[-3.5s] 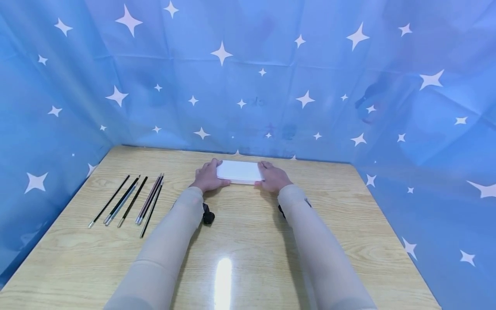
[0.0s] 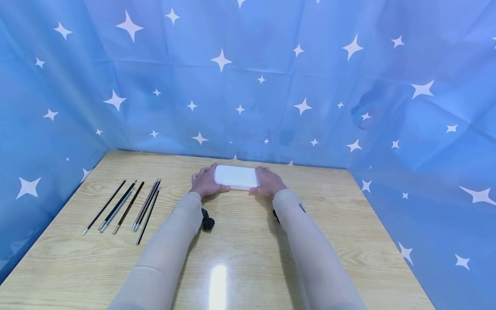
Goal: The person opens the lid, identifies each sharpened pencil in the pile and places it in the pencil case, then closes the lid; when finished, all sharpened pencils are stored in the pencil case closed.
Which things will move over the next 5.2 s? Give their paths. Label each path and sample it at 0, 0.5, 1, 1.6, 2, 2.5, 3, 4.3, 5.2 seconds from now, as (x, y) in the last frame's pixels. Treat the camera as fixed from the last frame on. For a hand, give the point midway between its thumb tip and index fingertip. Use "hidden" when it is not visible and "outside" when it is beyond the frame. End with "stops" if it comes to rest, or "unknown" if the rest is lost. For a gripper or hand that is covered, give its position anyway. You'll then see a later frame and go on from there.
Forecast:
white hinged pencil case: (236, 177) (236, 177) (236, 178) (239, 178) (241, 178) (242, 176) (243, 174) stops
right hand: (258, 179) (257, 178) (257, 177) (258, 176) (259, 170) (267, 162) (271, 156) (274, 147) (275, 151)

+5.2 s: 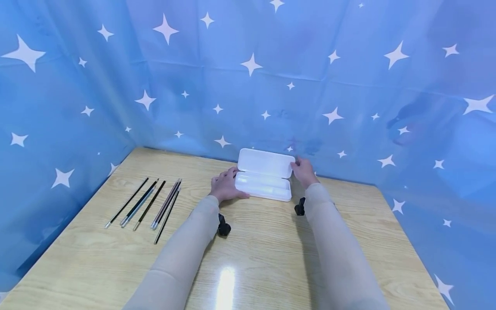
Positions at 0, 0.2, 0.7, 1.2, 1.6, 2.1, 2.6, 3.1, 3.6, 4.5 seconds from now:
left hand: (250, 181) (250, 181) (250, 182) (250, 181) (248, 182) (235, 176) (220, 176) (201, 173) (184, 176) (176, 191)
right hand: (298, 159) (297, 170) (291, 187) stops

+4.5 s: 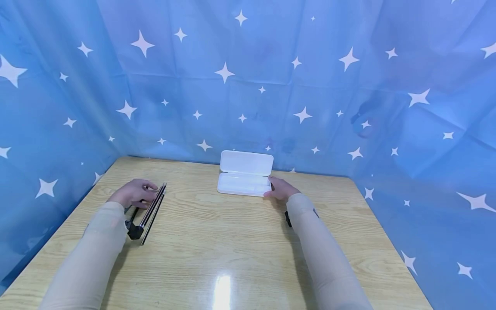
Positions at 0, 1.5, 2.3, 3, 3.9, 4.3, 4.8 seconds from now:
red sharpened pencil: (152, 206) (152, 203) (150, 201) (153, 196) (158, 183) (160, 176) (163, 171)
left hand: (161, 193) (161, 196) (163, 191) (164, 184) (167, 172) (168, 168) (170, 164)

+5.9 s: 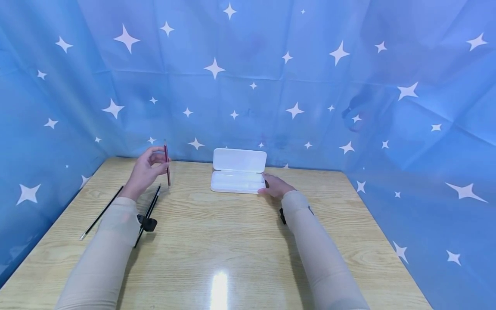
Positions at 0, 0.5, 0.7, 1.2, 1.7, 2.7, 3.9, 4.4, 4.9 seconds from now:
red sharpened pencil: (167, 164) (175, 160) (179, 158) (188, 156) (199, 154) (216, 155) (232, 164) (239, 176) (240, 176)
left hand: (174, 156) (181, 153) (184, 151) (194, 149) (205, 148) (222, 150) (240, 165) (246, 177) (244, 179)

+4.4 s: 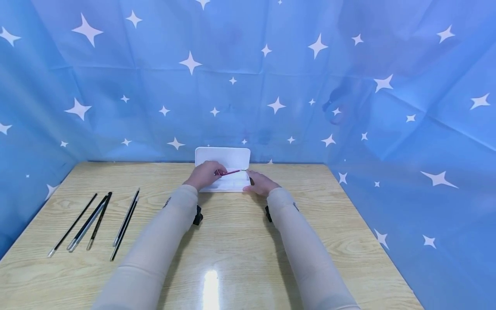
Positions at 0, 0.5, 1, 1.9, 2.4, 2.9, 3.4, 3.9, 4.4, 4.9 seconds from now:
left hand: (230, 176) (228, 178) (215, 174) (184, 174) (172, 175) (159, 176) (141, 180) (138, 196) (137, 204) (136, 204)

